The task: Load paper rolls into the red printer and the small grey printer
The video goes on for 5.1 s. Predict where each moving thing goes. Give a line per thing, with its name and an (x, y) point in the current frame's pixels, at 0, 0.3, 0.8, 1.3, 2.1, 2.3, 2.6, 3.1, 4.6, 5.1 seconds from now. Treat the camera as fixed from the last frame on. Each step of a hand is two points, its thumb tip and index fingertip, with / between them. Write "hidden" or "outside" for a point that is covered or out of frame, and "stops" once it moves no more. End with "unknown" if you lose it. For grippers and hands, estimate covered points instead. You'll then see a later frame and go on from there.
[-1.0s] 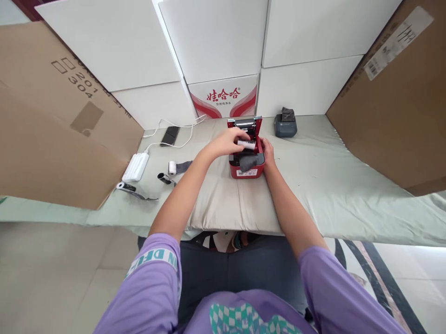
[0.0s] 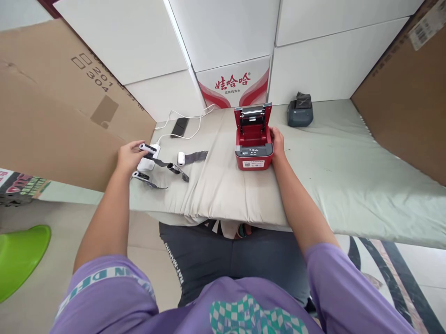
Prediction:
red printer: (254, 147) (254, 146) (254, 146) (253, 146) (253, 149) (253, 149) (254, 148) (255, 146) (281, 136) (330, 134)
thin white roll with dark paper tail: (148, 148) (155, 158) hidden hidden (161, 162) stops
thick white roll with dark paper tail: (181, 158) (181, 158) (181, 157) (219, 131) (253, 142) (254, 142) (254, 142) hidden hidden hidden
left hand: (154, 147)/(147, 142) (160, 161)/(155, 152) (184, 159)/(180, 152) (219, 139)/(220, 128) (251, 135)/(261, 132) (252, 123)/(258, 125) (249, 110)/(252, 112) (254, 134)/(253, 144) (284, 156)/(263, 124) (318, 158)/(306, 126)
right hand: (274, 124)/(265, 129) (275, 123)/(265, 129) (275, 124)/(265, 129) (274, 124)/(266, 130) (275, 122)/(266, 129) (274, 123)/(266, 130) (273, 123)/(266, 131) (275, 122)/(268, 132) (303, 122)/(300, 128) (368, 116)/(354, 121)

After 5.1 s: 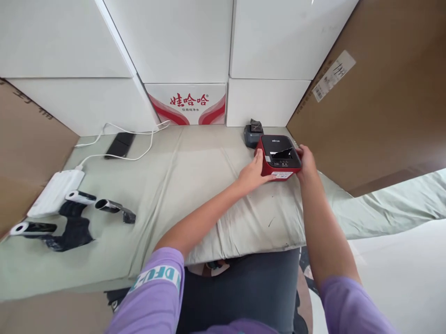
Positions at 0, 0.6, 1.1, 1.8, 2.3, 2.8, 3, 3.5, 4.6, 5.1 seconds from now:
small grey printer: (253, 135) (252, 131) (251, 133) (205, 167) (204, 169) stops
left hand: (274, 179)/(261, 149) (218, 182)/(219, 168) (214, 179)/(218, 171) (189, 169)/(196, 165) (191, 169)/(198, 164) (192, 169)/(195, 170) (192, 170)/(195, 168) (191, 168)/(194, 169) (190, 169)/(194, 169) (187, 175)/(196, 168)
right hand: (300, 144)/(293, 147) (239, 136)/(256, 126) (243, 142)/(263, 124) (200, 178)/(214, 152) (196, 182)/(213, 154) (194, 181)/(214, 155) (198, 177)/(215, 156) (211, 169)/(219, 156) (213, 173)/(215, 157) (217, 166)/(217, 158)

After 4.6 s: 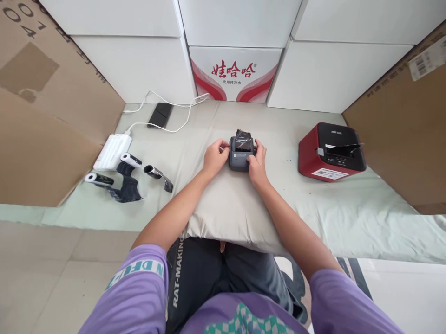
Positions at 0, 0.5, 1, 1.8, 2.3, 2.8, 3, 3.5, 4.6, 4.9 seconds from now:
thick black paper roll: hidden hidden hidden hidden hidden hidden (241, 142) (241, 142) (245, 142) (261, 93)
right hand: (249, 157)/(254, 140) (257, 150)/(256, 141) (259, 147)/(258, 141) (261, 147)/(257, 139) (254, 142)/(257, 131) unknown

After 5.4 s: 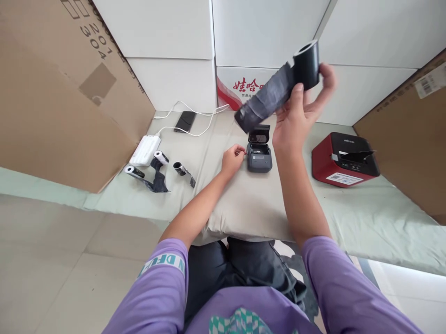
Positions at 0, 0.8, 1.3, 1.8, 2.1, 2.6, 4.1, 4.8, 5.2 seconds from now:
thick black paper roll: (241, 122) (196, 141) (196, 143) stops
thin black paper roll: (180, 169) (180, 169) (180, 169) (187, 131) (265, 135) (259, 149) hidden hidden hidden

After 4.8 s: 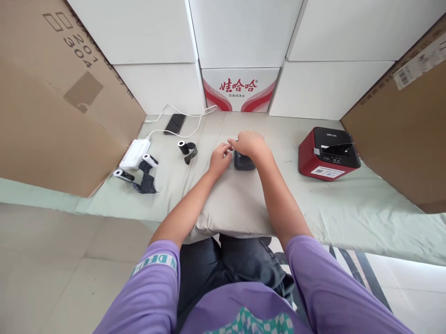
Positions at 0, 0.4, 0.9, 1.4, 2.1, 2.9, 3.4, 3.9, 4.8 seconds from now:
red printer: (328, 154) (328, 154) (328, 154) (328, 154) (328, 154) (327, 153) (328, 154) (292, 145) (244, 151)
small grey printer: (244, 159) (246, 155) (243, 152) (281, 128) (287, 121) (293, 123) stops
left hand: (228, 154)/(236, 151) (226, 153)/(234, 144) (227, 153)/(233, 144) (229, 155)/(234, 145) (227, 153)/(223, 138) (225, 151)/(223, 139) (325, 148)/(316, 137) (271, 145)/(271, 130) (228, 153)/(229, 140)
right hand: (228, 140)/(236, 147) (252, 134)/(250, 134) (233, 164)/(255, 147) (272, 135)/(294, 125) (274, 135)/(297, 118) (304, 161)/(367, 159) (319, 156)/(362, 161) (291, 159)/(313, 150) (249, 164)/(262, 156)

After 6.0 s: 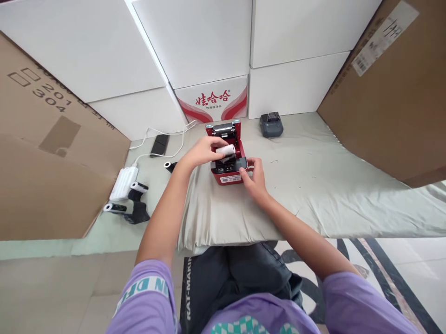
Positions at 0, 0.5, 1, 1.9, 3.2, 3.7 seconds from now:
thick white roll with dark paper tail: (225, 150) (143, 173) (156, 184) stops
thick black paper roll: (169, 167) (169, 167) (170, 167) (228, 154) hidden hidden
left hand: (224, 156)/(228, 149) (151, 174)/(150, 164) (170, 169)/(166, 162) (232, 157)/(237, 153) (229, 152)/(229, 155) (219, 163)/(227, 158)
right hand: (240, 168)/(245, 162) (240, 167)/(245, 161) (240, 167)/(245, 161) (239, 167)/(244, 162) (239, 166)/(245, 162) (235, 171)/(242, 153)

